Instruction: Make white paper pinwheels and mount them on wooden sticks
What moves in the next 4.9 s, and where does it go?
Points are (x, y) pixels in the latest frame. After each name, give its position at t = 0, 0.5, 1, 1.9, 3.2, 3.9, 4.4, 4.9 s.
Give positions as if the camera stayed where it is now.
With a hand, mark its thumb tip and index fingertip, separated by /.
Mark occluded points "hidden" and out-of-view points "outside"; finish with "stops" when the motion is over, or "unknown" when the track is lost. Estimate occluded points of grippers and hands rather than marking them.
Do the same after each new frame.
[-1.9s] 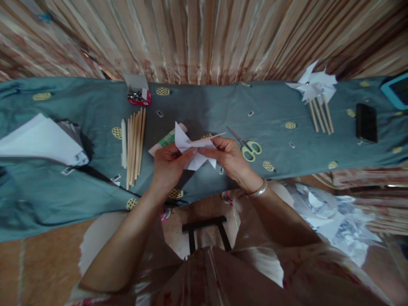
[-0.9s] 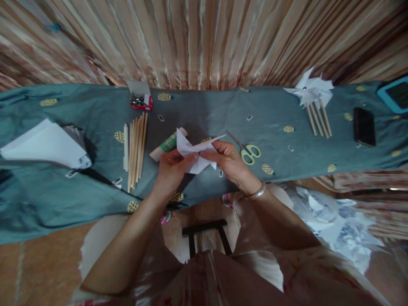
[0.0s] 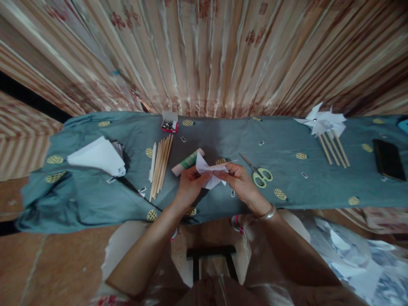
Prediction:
small metal thumbtack: hidden hidden hidden (212, 166) (214, 171) (214, 170) (214, 173) (215, 175)
left hand: (217, 172)/(212, 172) (217, 171)/(211, 168) (215, 170)/(211, 166) (214, 167)/(210, 164) (217, 171)/(213, 168) (215, 169)/(212, 170) (216, 172)/(213, 173) (215, 173)/(212, 175)
right hand: (213, 173)/(212, 171) (213, 172)/(212, 170) (213, 171)/(214, 170) (222, 165)/(223, 165) (216, 174)/(217, 172) (215, 174)/(216, 170) (213, 176)/(216, 174) (214, 176)/(215, 177)

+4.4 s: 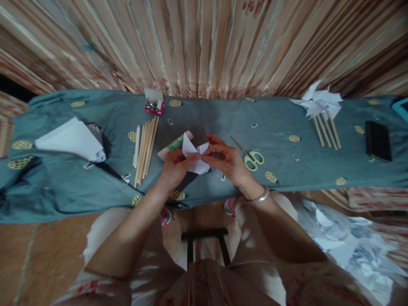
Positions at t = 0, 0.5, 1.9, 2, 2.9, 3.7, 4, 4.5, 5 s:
white paper pinwheel head: (198, 156) (199, 158) (203, 156) (207, 156) (204, 157) (204, 157) (197, 149) stops
left hand: (203, 154)/(200, 156) (201, 155)/(199, 159) (203, 156)/(201, 160) (204, 159)/(200, 164) (207, 156)/(204, 158) (205, 155)/(203, 156) (198, 148)/(196, 147) (199, 149)/(198, 147) (201, 150)/(199, 149)
right hand: (199, 158)/(203, 157) (200, 158)/(202, 160) (217, 139)/(216, 150) (214, 143)/(216, 153) (206, 150)/(212, 153) (207, 150)/(211, 154) (209, 156)/(207, 153) (206, 156)/(206, 159) (204, 155)/(208, 159)

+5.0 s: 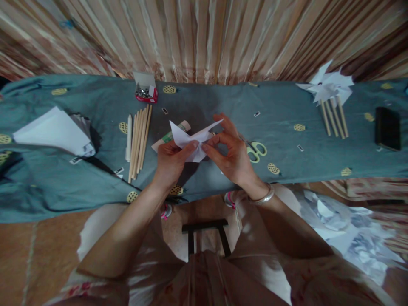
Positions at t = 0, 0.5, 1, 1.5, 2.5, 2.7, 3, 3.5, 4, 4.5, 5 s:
white paper pinwheel head: (196, 142) (196, 143) (196, 143) (198, 143) (181, 131) (181, 130) (181, 131) (186, 134) (187, 137) (194, 143) (191, 145)
left hand: (198, 141)/(197, 141) (201, 143)/(198, 141) (201, 143)/(197, 143) (203, 144)/(198, 143) (183, 130)/(179, 129) (182, 129)/(179, 129) (183, 130)/(179, 130) (186, 134)/(184, 132) (190, 135)/(187, 134) (201, 143)/(198, 139) (200, 144)/(197, 140)
right hand: (202, 147)/(206, 151) (203, 146)/(206, 151) (204, 145)/(207, 151) (204, 146)/(207, 151) (216, 146)/(212, 147) (213, 147)/(208, 150) (208, 155)/(204, 157) (210, 155)/(207, 156) (217, 142)/(216, 144) (202, 149)/(201, 150) (199, 149)/(199, 149)

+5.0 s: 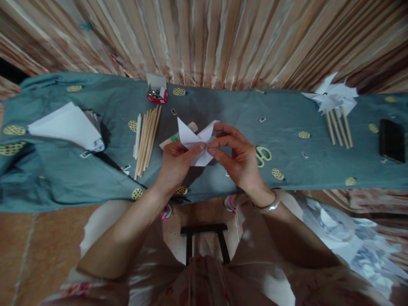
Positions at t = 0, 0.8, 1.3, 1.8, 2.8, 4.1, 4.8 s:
left hand: (208, 144)/(205, 140) (212, 147)/(206, 143) (216, 150)/(207, 141) (214, 151)/(206, 142) (216, 152)/(210, 145) (214, 146)/(209, 144) (213, 146)/(209, 145)
right hand: (208, 149)/(208, 149) (209, 150)/(209, 149) (209, 149)/(211, 149) (209, 149)/(210, 149) (208, 149)/(212, 131) (207, 143)/(210, 146) (206, 142)/(210, 142)

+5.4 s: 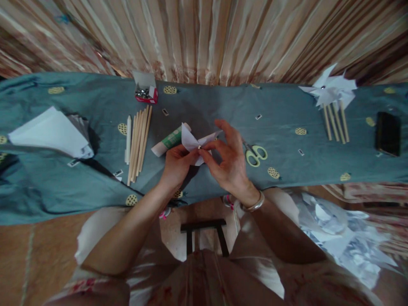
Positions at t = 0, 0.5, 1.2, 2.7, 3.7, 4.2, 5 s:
left hand: (206, 148)/(202, 148) (206, 151)/(202, 148) (203, 148)/(201, 144) (200, 142)/(198, 147) (204, 147)/(200, 145) (200, 144)/(198, 143) (206, 149)/(203, 147)
right hand: (202, 151)/(204, 154) (201, 150)/(204, 155) (203, 147)/(205, 146) (204, 150)/(206, 153) (205, 150)/(206, 155) (208, 143)/(209, 148) (207, 142)/(210, 146)

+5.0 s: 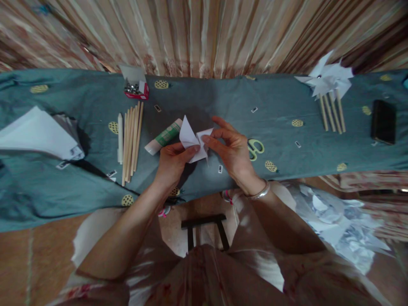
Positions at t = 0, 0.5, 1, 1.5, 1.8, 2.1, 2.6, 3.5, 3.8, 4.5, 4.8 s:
white paper pinwheel head: (196, 142) (196, 142) (195, 142) (195, 142) (192, 141) (188, 136) (190, 140) (195, 144) (200, 145) (194, 139) (189, 134)
left hand: (201, 145)/(198, 143) (201, 146)/(198, 143) (200, 145)/(199, 143) (199, 146)/(198, 143) (196, 143)/(194, 140) (186, 139)/(185, 136) (191, 141)/(190, 140) (197, 144)/(195, 143) (199, 148)/(197, 147) (195, 142)/(193, 137) (190, 138)/(187, 136)
right hand: (201, 137)/(205, 142) (201, 139)/(204, 142) (200, 139)/(203, 143) (199, 140)/(203, 144) (203, 137)/(205, 139) (208, 131)/(207, 135) (199, 139)/(202, 137) (198, 144)/(202, 132) (205, 133)/(208, 131) (208, 128)/(204, 129) (208, 130)/(208, 128)

